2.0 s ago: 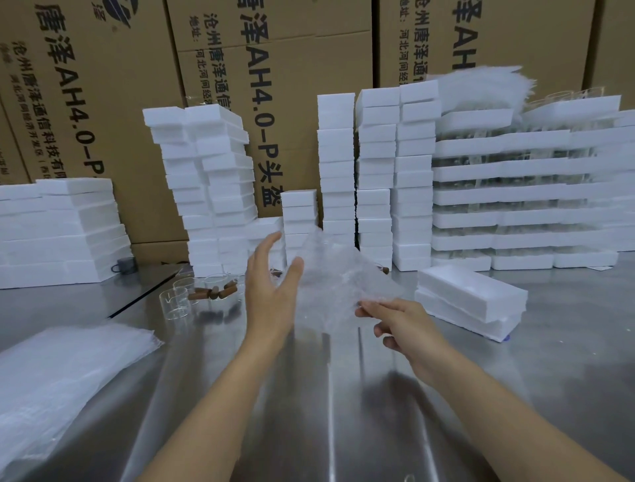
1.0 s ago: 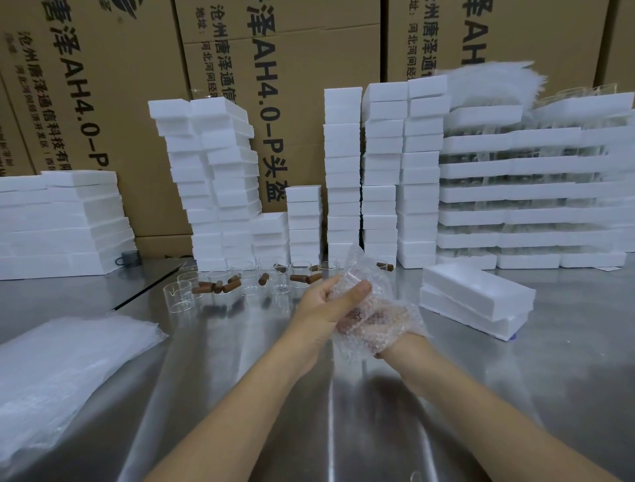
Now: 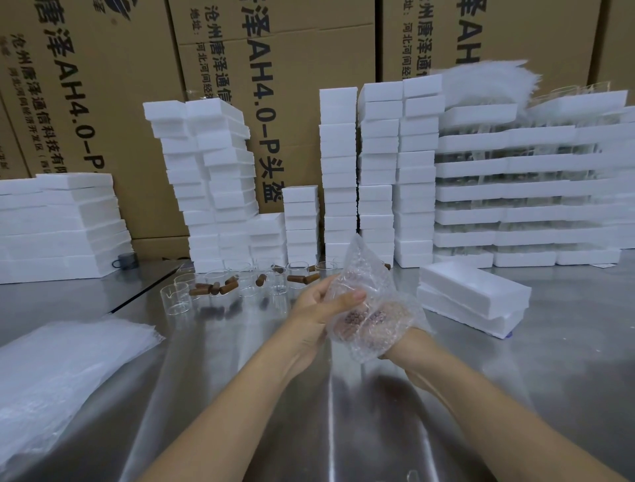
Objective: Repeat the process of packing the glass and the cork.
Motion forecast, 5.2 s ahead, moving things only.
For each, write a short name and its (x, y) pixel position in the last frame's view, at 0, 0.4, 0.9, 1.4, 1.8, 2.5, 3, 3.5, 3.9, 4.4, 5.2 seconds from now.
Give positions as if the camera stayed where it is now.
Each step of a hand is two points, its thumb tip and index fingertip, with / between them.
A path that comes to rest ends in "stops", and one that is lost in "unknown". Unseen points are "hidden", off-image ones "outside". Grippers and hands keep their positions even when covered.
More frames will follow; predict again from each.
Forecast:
clear bubble wrap bag: (369, 303) (363, 302) (340, 285) (346, 294) (349, 294) (350, 308) (351, 304) (339, 302) (348, 304) (334, 304) (331, 298)
glass cup with wooden handle: (347, 301) (339, 305) (312, 298) (322, 304) (329, 306) (338, 314) (337, 315) (327, 309) (336, 312) (330, 311) (330, 306)
left hand: (372, 298)/(362, 281) (356, 285)/(352, 286) (320, 274)/(321, 275) (341, 283)/(342, 288) (350, 290)/(348, 278) (343, 289)/(352, 282) (351, 348)/(356, 294) (338, 338)/(346, 290) (344, 339)/(344, 287) (339, 333)/(345, 294) (343, 328)/(344, 287)
right hand: (365, 323)/(356, 314) (356, 330)/(357, 339) (399, 259)/(386, 280) (352, 304)/(368, 258) (372, 302)/(361, 288) (342, 333)/(345, 273) (339, 317)/(347, 283) (347, 309)/(344, 306) (354, 313)/(362, 287) (355, 315)/(341, 307) (343, 329)/(332, 324)

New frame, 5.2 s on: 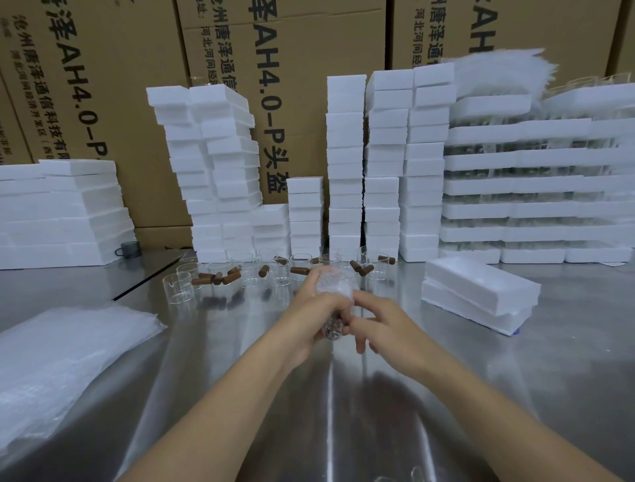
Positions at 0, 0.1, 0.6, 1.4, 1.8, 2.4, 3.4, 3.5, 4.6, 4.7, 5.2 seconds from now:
clear bubble wrap bag: (335, 290) (337, 292) (321, 293) (306, 258) (310, 263) (316, 267) (327, 275) (330, 283) (332, 302) stops
glass cup with wooden handle: (334, 298) (336, 300) (321, 295) (304, 260) (307, 265) (314, 269) (322, 276) (326, 283) (331, 306) stops
white foam box tray: (483, 282) (483, 282) (485, 280) (391, 267) (375, 270) (390, 275) (342, 320) (338, 325) (346, 330) stops
left hand: (347, 322)/(349, 279) (349, 322)/(350, 280) (330, 283)/(323, 284) (310, 258)/(298, 252) (312, 261)/(300, 256) (319, 265)/(310, 261) (338, 280)/(319, 257) (342, 294)/(322, 263) (339, 304)/(319, 290) (337, 304)/(322, 291) (340, 307)/(326, 290)
right hand: (347, 322)/(336, 317) (349, 325)/(337, 320) (446, 300)/(458, 269) (394, 295)/(388, 287) (390, 306)/(412, 268) (376, 326)/(376, 317) (356, 323)/(349, 314) (356, 324)/(347, 318) (369, 313)/(365, 308) (367, 312)/(361, 303) (357, 309)/(349, 304)

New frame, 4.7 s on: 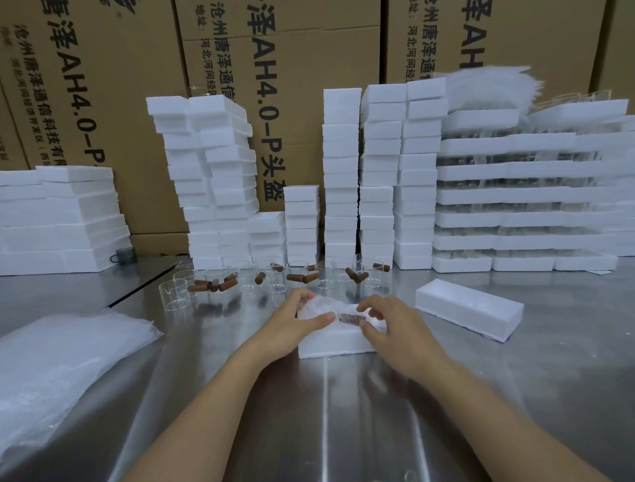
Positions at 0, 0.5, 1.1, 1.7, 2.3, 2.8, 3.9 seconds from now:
white foam box lid: (469, 309) (469, 309) (445, 282) (356, 280) (348, 270) (343, 299) (349, 307)
left hand: (333, 311)/(319, 298) (336, 314)/(322, 297) (340, 308)/(323, 288) (303, 259)/(299, 256) (314, 277)/(301, 253) (301, 297)/(302, 293) (309, 293)/(317, 280)
right hand: (362, 319)/(357, 309) (352, 316)/(345, 311) (461, 305)/(459, 292) (390, 264)/(375, 269) (396, 265)/(397, 264) (382, 279)/(391, 291) (383, 297)/(382, 289)

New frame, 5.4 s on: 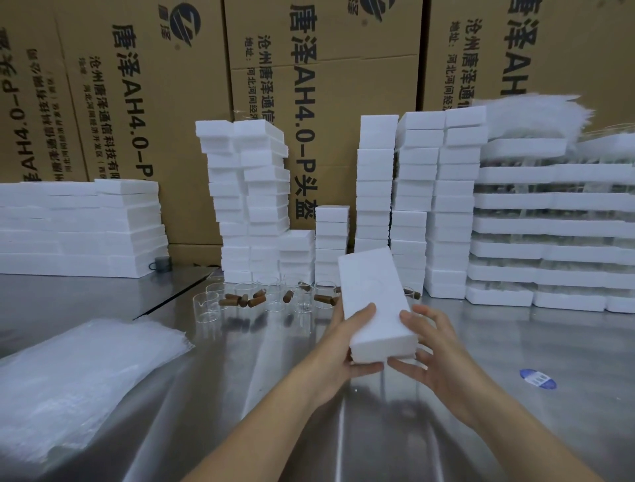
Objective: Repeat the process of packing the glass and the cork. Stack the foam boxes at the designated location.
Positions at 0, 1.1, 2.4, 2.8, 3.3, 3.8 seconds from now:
white foam box tray: (379, 333) hidden hidden hidden hidden (336, 198)
white foam box lid: (375, 298) hidden hidden hidden hidden (337, 178)

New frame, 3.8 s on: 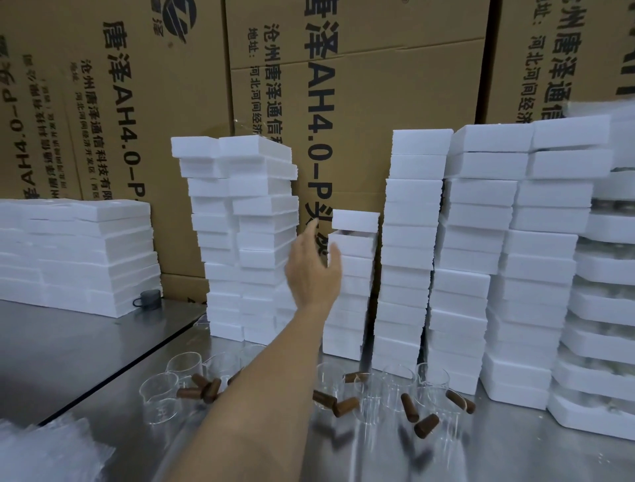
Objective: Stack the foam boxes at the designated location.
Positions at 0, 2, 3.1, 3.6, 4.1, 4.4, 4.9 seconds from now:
pair of white foam box halves: (286, 300) hidden hidden hidden outside stops

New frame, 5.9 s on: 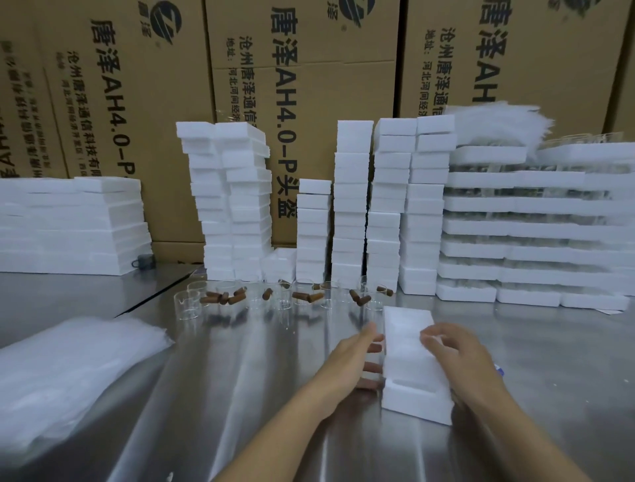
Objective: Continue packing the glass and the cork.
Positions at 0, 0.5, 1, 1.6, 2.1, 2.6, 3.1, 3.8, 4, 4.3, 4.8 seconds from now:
pair of white foam box halves: (415, 363) (414, 363) (413, 363) (413, 365) (430, 337) (455, 330) (459, 332) (470, 353) stops
clear bubble wrap bag: hidden (94, 353) (120, 307) (252, 387) (252, 378) stops
glass cup with wooden handle: (188, 305) (188, 305) (188, 305) (188, 305) (186, 307) (184, 309) (185, 309) (351, 301) (358, 319) (362, 313) (353, 303)
left hand: (373, 319)/(388, 335) (101, 332)/(59, 329) (134, 276)/(133, 272) (329, 377)/(330, 349) (207, 297)/(201, 279) (201, 306)/(176, 309) (195, 300)/(178, 314) (359, 319)/(345, 275) (362, 338)/(355, 292) (365, 333)/(355, 285) (361, 325)/(343, 275)
right hand: (420, 337)/(419, 338) (413, 339)/(417, 342) (412, 339)/(416, 341) (396, 339)/(408, 323) (411, 380)/(402, 351) (447, 378)/(425, 355) (427, 360)/(423, 348) (382, 336)/(400, 295) (383, 338)/(383, 313) (381, 338)/(378, 330) (387, 334)/(378, 320)

